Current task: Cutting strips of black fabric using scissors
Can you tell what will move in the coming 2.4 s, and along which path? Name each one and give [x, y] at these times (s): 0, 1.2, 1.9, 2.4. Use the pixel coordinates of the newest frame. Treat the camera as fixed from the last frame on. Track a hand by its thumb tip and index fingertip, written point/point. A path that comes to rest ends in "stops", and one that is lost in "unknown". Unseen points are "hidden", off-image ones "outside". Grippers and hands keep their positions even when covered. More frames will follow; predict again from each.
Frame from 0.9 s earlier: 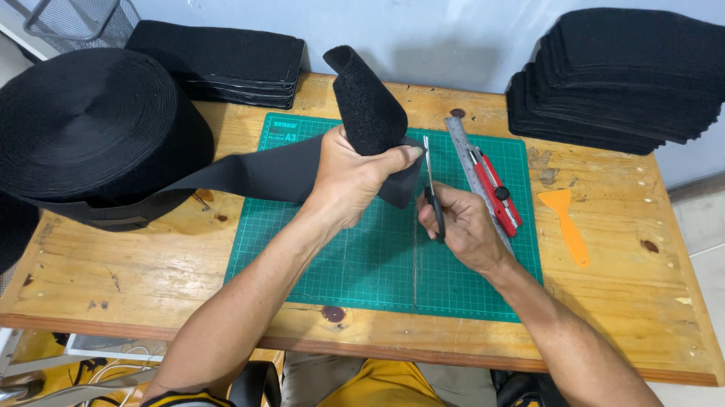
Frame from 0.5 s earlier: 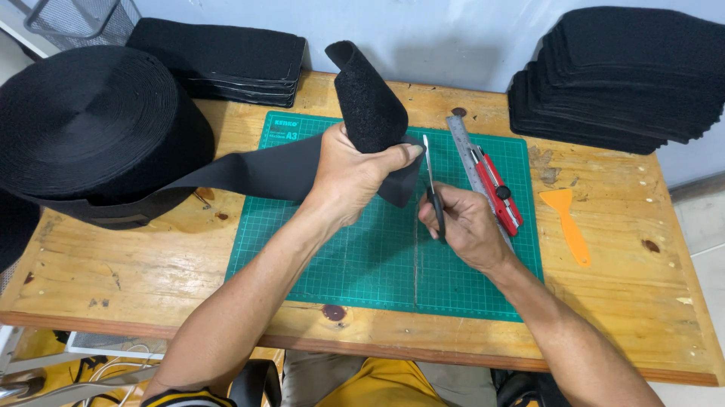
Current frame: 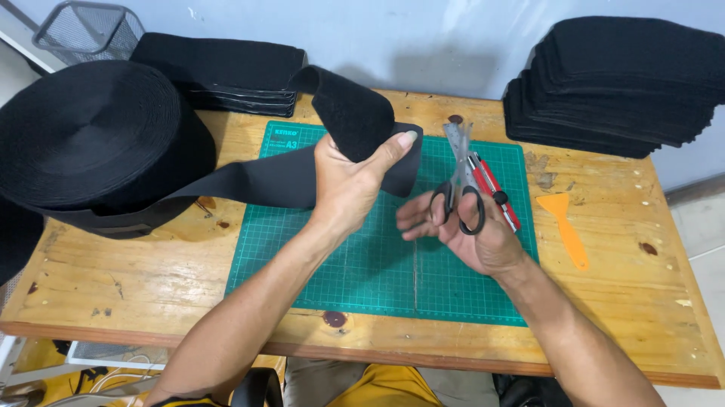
black-handled scissors: [460, 184] [437, 193] [432, 196] [430, 193]
black fabric strip: [357, 130] [366, 137] stops
left hand: [402, 141]/[389, 131] [417, 157]/[400, 143] [417, 160]/[405, 149] [414, 157]/[405, 151]
right hand: [468, 196]/[433, 225] [423, 208]/[415, 217] [419, 211]/[413, 226] [410, 209]/[414, 225]

